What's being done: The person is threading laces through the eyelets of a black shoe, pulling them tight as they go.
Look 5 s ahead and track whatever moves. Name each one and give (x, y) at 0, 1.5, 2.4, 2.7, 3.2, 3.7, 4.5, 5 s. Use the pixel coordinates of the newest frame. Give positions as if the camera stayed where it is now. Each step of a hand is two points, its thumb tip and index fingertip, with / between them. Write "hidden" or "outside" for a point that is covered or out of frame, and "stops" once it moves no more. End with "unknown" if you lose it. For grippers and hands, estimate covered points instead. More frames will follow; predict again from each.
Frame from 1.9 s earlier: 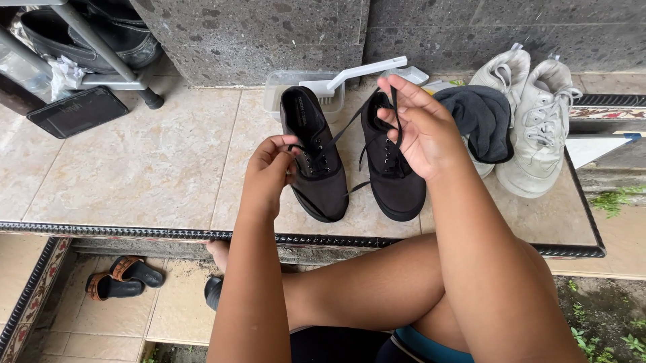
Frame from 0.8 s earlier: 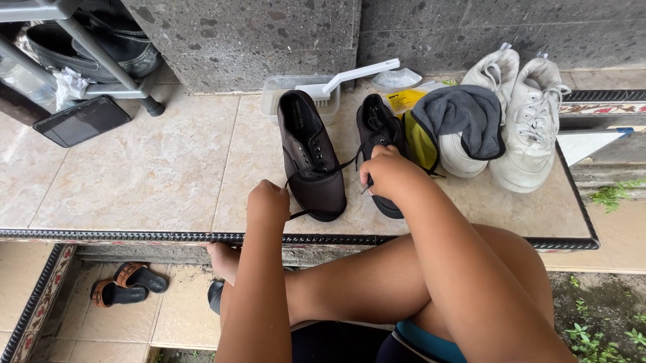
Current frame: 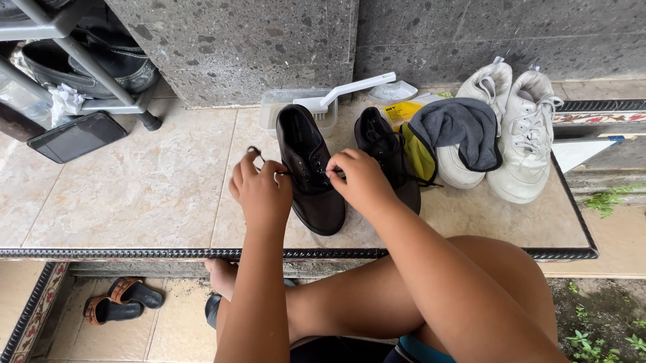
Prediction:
black shoelace: (311, 175) (316, 175) (311, 175) (306, 165) (306, 171) (303, 179) (292, 161) (310, 176)
left hand: (277, 177)/(278, 174) (313, 173)/(313, 167) (290, 140)/(296, 144) (286, 138)/(295, 142) (294, 139)/(302, 145) (310, 181)/(296, 183) (252, 132)/(262, 138) (319, 150)/(297, 143)
right hand: (332, 172)/(332, 171) (328, 171)/(326, 167) (322, 172)/(320, 159) (318, 172)/(315, 146) (321, 181)/(317, 146) (322, 187)/(321, 145) (318, 180)/(320, 148) (332, 164)/(329, 147)

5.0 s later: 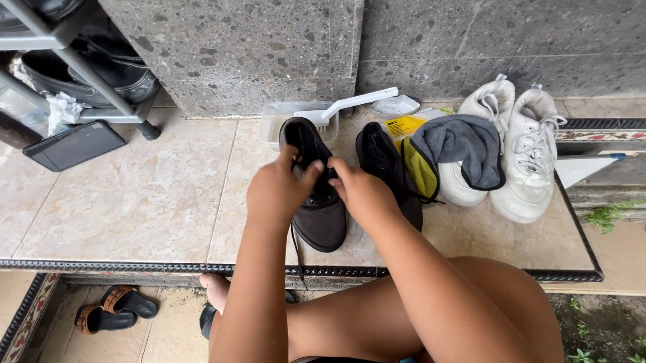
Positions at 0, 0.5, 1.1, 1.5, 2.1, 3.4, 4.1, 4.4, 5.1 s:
black shoelace: (311, 194) (319, 184) (321, 190) (321, 194) (328, 197) (316, 196) (304, 194) (300, 194) (308, 190)
left hand: (320, 168)/(298, 159) (306, 173)/(303, 175) (311, 155)/(316, 159) (310, 153)/(316, 160) (311, 207)/(305, 199) (289, 211)/(287, 210) (281, 218)/(277, 208) (274, 217)/(280, 209) (292, 198)/(292, 184)
right hand: (334, 181)/(331, 164) (344, 173)/(343, 171) (333, 206)/(328, 168) (333, 208)/(330, 170) (348, 173)/(344, 173) (358, 173)/(355, 160) (309, 248)/(304, 238) (301, 245)/(301, 240) (310, 197)/(312, 196)

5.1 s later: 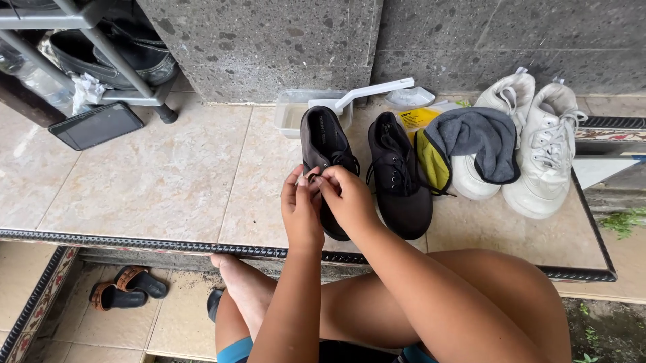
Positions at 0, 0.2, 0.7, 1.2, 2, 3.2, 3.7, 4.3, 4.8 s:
black shoelace: (319, 174) (319, 175) (323, 179) (323, 185) (326, 186) (326, 181) (327, 183) (336, 168) (341, 167)
left hand: (303, 182)/(303, 169) (312, 178)/(316, 167) (308, 181)/(311, 183) (311, 180)/(314, 183) (322, 188)/(323, 195) (307, 176)/(307, 178) (333, 179)/(321, 184) (322, 180)/(317, 181) (322, 179)/(318, 180)
right hand: (320, 182)/(322, 181) (322, 180)/(324, 180) (334, 182)/(332, 166) (334, 183)/(335, 180) (336, 189)/(336, 182) (341, 174)/(341, 179) (339, 173)/(342, 179) (354, 156)/(350, 155) (357, 157)/(350, 155)

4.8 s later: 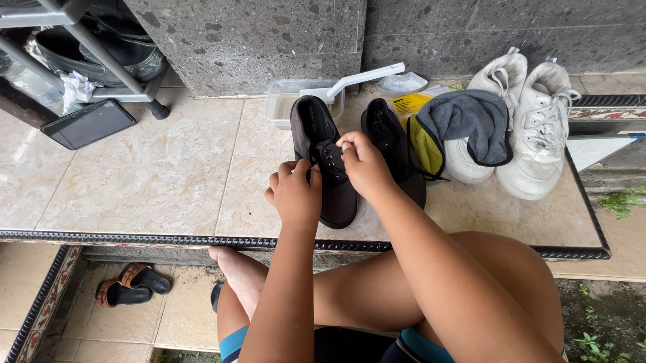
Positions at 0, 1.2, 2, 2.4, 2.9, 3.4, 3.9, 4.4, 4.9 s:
black shoelace: (332, 156) (338, 155) (338, 155) (346, 147) (340, 147) (346, 154) (335, 163) (331, 166) (328, 170)
left hand: (314, 169)/(310, 170) (314, 169)/(311, 170) (314, 169)/(310, 169) (315, 169)/(309, 168) (326, 172)/(309, 167) (342, 172)/(335, 168) (322, 169)/(327, 167) (278, 168)/(298, 157) (286, 169)/(311, 170)
right hand: (348, 146)/(341, 144) (350, 141)/(355, 144) (353, 132)/(345, 142) (359, 129)/(354, 136) (347, 153)/(351, 150) (335, 151)/(343, 149) (345, 145)/(338, 148) (371, 120)/(374, 127) (344, 161)/(344, 151)

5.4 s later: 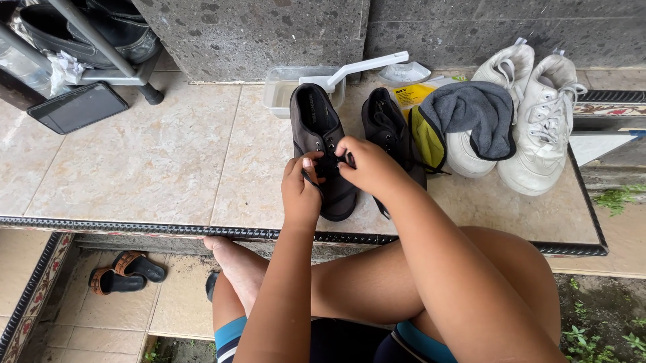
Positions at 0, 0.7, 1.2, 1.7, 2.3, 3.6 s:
black shoelace: (330, 162) (328, 156) (335, 149) (325, 163) (325, 165) (329, 175)
left hand: (302, 156)/(320, 154) (252, 149)/(260, 136) (310, 152)/(324, 145) (349, 147)/(362, 152) (360, 169)/(364, 183) (323, 147)/(329, 143)
right hand: (342, 166)/(341, 154) (396, 125)/(390, 122) (411, 92)/(399, 92) (380, 172)/(353, 174) (382, 115)/(371, 118) (340, 148)/(345, 156)

